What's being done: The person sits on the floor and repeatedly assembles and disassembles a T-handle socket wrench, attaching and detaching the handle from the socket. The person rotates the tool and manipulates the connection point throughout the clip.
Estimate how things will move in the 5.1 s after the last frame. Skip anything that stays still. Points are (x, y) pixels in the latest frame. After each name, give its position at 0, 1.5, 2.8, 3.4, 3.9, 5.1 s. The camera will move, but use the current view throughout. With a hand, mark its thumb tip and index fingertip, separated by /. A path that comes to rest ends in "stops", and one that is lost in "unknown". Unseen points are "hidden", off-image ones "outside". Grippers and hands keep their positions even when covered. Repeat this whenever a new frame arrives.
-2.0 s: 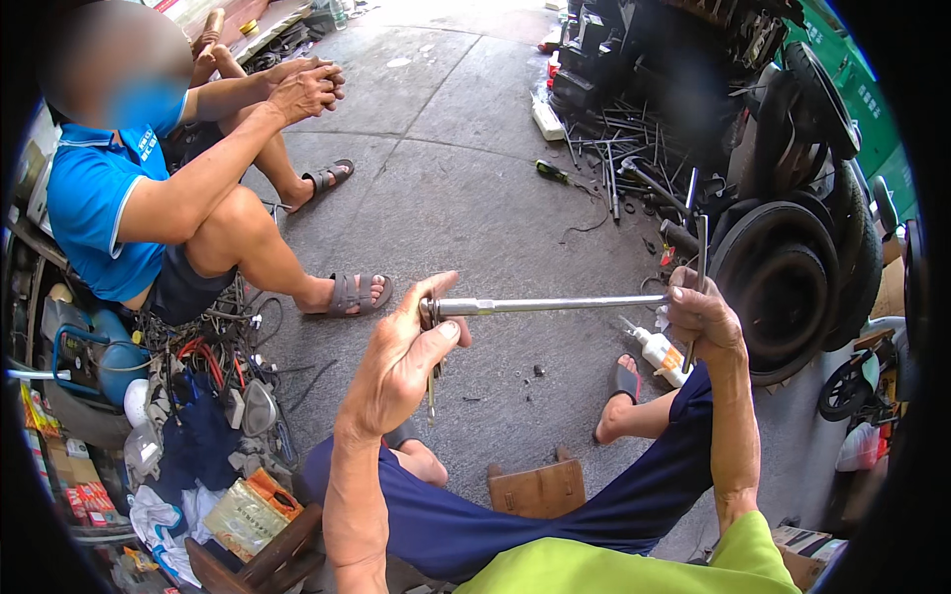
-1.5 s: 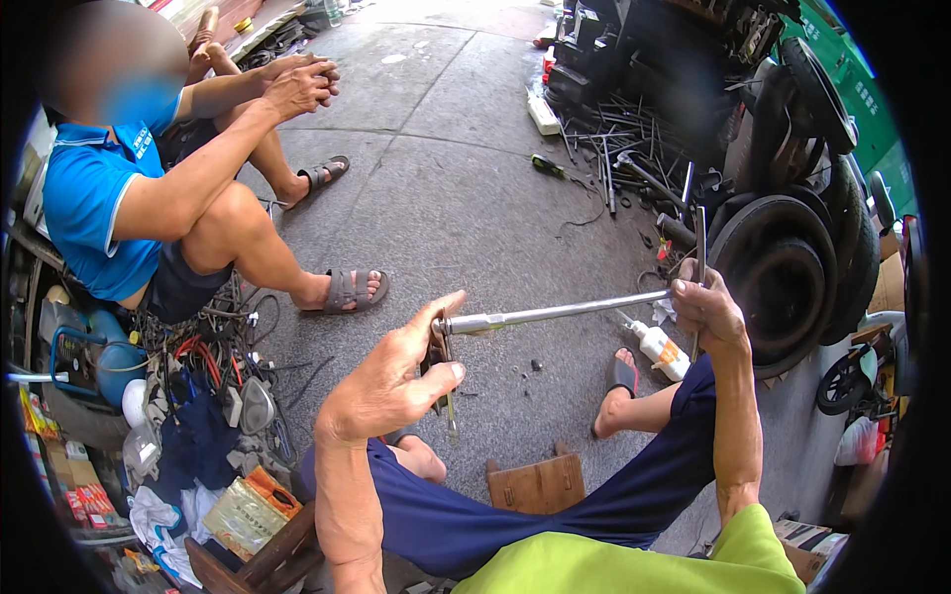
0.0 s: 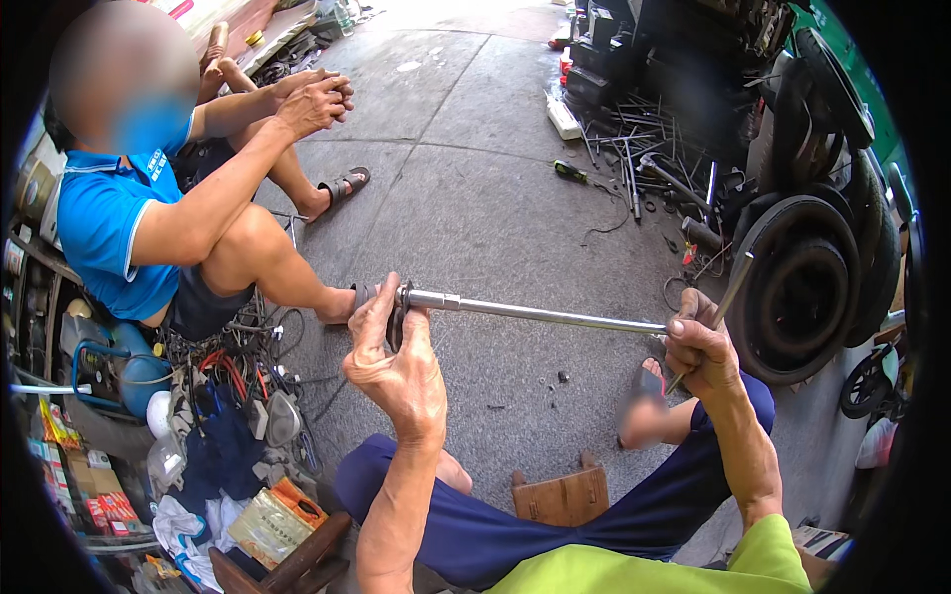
T-handle socket wrench: (562, 318) (587, 304) (600, 303) (593, 305) (594, 304) (603, 308)
black round metal part with bracket: (398, 319) (429, 315) (444, 332) (434, 313) (436, 303) (425, 316)
small silver spanner: hidden (426, 355) hidden hidden hidden (451, 348)
left hand: (419, 310)/(396, 279) (424, 308)/(421, 268) (443, 358)/(453, 281) (438, 330)/(424, 270) (448, 325)/(431, 264) (438, 326)/(434, 287)
right hand: (674, 324)/(695, 318) (720, 318)/(729, 311) (722, 297)/(732, 299) (716, 314)/(728, 309) (733, 316)/(739, 314) (744, 295)/(734, 319)

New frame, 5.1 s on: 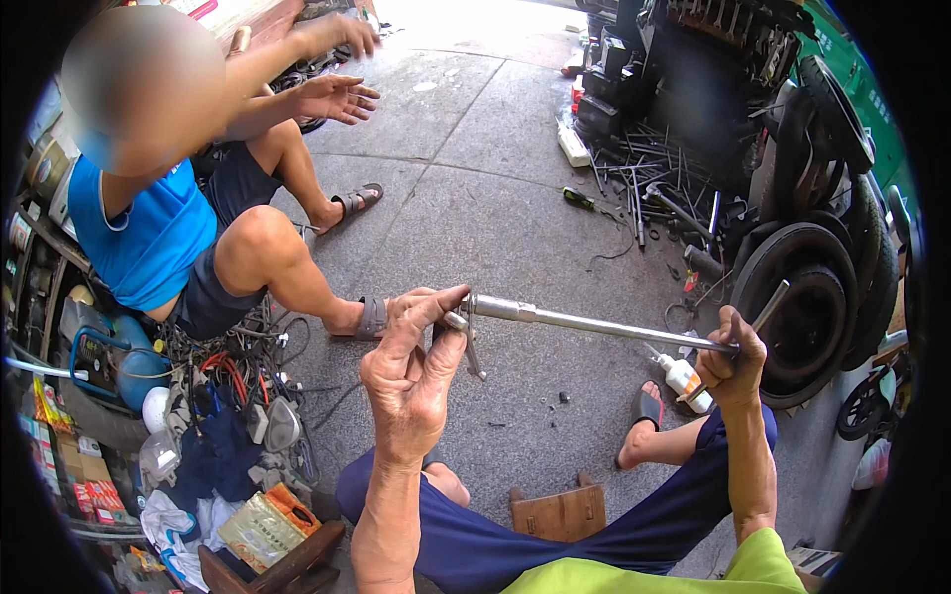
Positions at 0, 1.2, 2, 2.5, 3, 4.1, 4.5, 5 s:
T-handle socket wrench: (609, 327) (593, 324) (582, 348) (581, 339) (595, 333) (600, 342) (600, 353) (635, 363)
black round metal part with bracket: (450, 322) (435, 310) (431, 334) (432, 331) (444, 318) (451, 333) (463, 352) (497, 395)
small silver spanner: (473, 353) (437, 288) (409, 301) hidden hidden hidden hidden hidden
left hand: (461, 333)/(460, 296) (451, 310)/(437, 286) (408, 322)/(397, 293) (431, 343)/(423, 313) (457, 334)/(444, 307) (463, 335)/(461, 309) (473, 348)/(481, 326) (502, 388)/(509, 379)
right hand: (741, 315)/(732, 338) (725, 327)/(721, 340) (716, 333)/(713, 344) (715, 331)/(712, 343) (730, 333)/(728, 340) (718, 337)/(714, 347) (729, 331)/(690, 361) (729, 328)/(711, 366)

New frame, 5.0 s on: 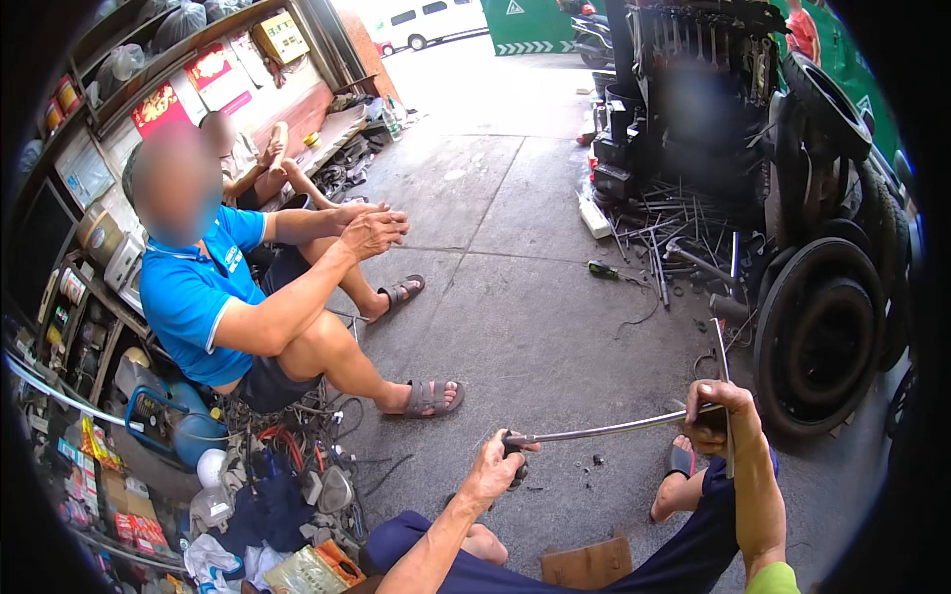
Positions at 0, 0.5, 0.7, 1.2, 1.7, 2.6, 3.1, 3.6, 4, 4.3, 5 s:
T-handle socket wrench: (621, 426) (613, 425) (609, 429) (613, 429) (601, 432) (605, 443) (616, 448) (591, 415) (593, 419) (599, 425) (614, 434)
black round metal part with bracket: (516, 460) (513, 457) (514, 461) (516, 461) (509, 468) (496, 482) (501, 492) (475, 463) (488, 478) (497, 487) (519, 512)
left hand: (520, 455)/(526, 446) (519, 448)/(523, 446) (517, 451)/(521, 451) (520, 451)/(524, 452) (488, 435)/(490, 426) (510, 469)/(505, 469) (519, 471)/(507, 470) (492, 440)/(482, 449) (504, 438)/(490, 453) (519, 457)/(511, 465) (541, 488)/(537, 489)
right hand: (708, 384)/(695, 421) (704, 391)/(696, 417) (701, 392)/(693, 417) (705, 393)/(695, 419) (672, 427)/(655, 432) (680, 395)/(666, 428) (668, 403)/(651, 436) (653, 367)/(651, 394) (663, 364)/(670, 386) (667, 365)/(684, 378) (669, 368)/(692, 382)

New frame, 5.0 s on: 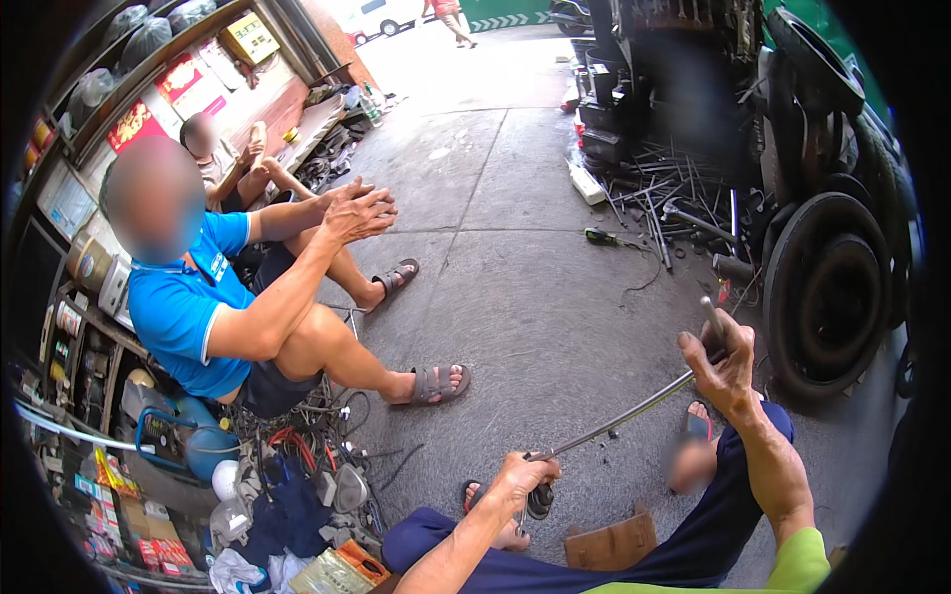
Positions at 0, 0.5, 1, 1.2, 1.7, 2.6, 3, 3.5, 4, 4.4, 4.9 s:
T-handle socket wrench: (633, 411) (676, 382) (663, 362) (656, 364) (664, 374) (666, 368) (669, 370) (670, 367) (680, 393) (669, 370) (669, 367)
black round metal part with bracket: (539, 497) (587, 503) (596, 490) (595, 492) (593, 497) (593, 491) (593, 493) (591, 484) (589, 495) (598, 495) (596, 487)
small silver spanner: hidden (568, 521) (581, 508) (580, 510) (578, 517) (579, 509) (579, 511) (576, 505) (575, 512) (584, 510) (580, 501)
left hand: (560, 470)/(556, 472) (610, 472)/(595, 475) (616, 457)/(607, 460) (614, 458)/(602, 461) (612, 459)/(602, 463) (612, 460)/(602, 464) (611, 458)/(600, 461) (609, 447)/(601, 452) (608, 459)/(598, 462) (614, 453)/(606, 460) (600, 450)/(603, 456)
right hand: (686, 336)/(711, 349) (760, 304)/(727, 290) (697, 312)/(677, 307) (661, 342)/(657, 345) (663, 338)/(663, 369) (655, 355)/(673, 387) (658, 357)/(674, 388) (701, 320)/(688, 298) (750, 290)/(718, 320) (732, 296)/(706, 292) (719, 298)/(703, 298)

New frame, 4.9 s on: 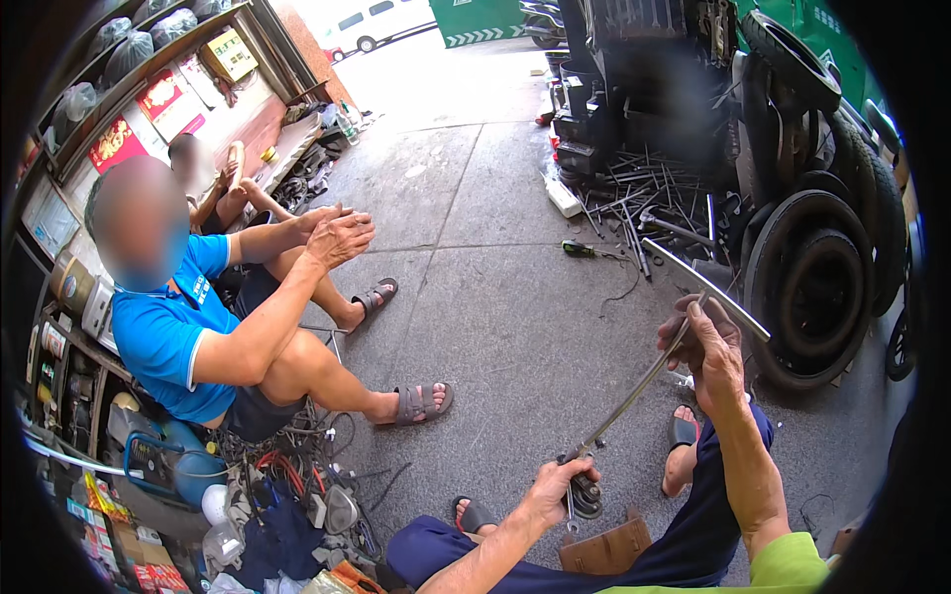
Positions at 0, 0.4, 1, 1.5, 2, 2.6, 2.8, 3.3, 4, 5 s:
black round metal part with bracket: (585, 496) (586, 492) (585, 486) (576, 489) (572, 493) (545, 455) (547, 453) (552, 456) (558, 462) (556, 477)
small silver spanner: (571, 511) (572, 511) (573, 507) (564, 507) (552, 516) hidden hidden hidden hidden hidden
left hand: (587, 460)/(590, 465) (582, 459)/(589, 462) (585, 461)/(589, 462) (570, 461)/(584, 467) (568, 458)/(577, 469) (538, 425)/(534, 435) (540, 428)/(534, 434) (545, 431)/(539, 437) (549, 436)/(544, 445) (551, 443)/(561, 453)
right hand: (697, 305)/(681, 306) (688, 310)/(673, 313) (690, 316)/(669, 319) (689, 319)/(668, 322) (681, 319)/(667, 337) (690, 318)/(681, 345) (688, 316)/(679, 345) (688, 318)/(681, 344) (688, 320)/(682, 347) (674, 352)/(678, 256)

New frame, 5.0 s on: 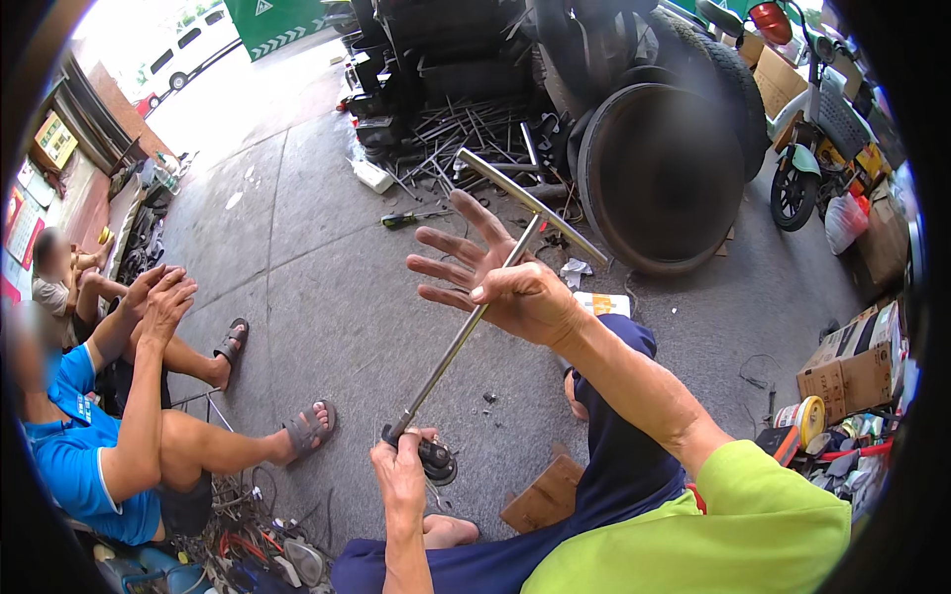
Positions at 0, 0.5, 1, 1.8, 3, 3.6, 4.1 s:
T-handle socket wrench: (470, 327) (477, 324) (478, 323) (468, 326) (491, 332) (498, 331) (499, 333)
black round metal part with bracket: (437, 462) (439, 461) (441, 461) (444, 457) (463, 449) (463, 452) (468, 446)
left hand: (413, 432)/(432, 436) (416, 431)/(435, 434) (416, 430)/(437, 434) (422, 428)/(440, 430) (446, 419)/(460, 426) stops
right hand: (481, 302)/(458, 197) (490, 304)/(492, 282) (486, 288)/(511, 284) (491, 271)/(499, 264) (513, 279)/(505, 276) (506, 241)/(512, 289) (504, 249)/(515, 291)

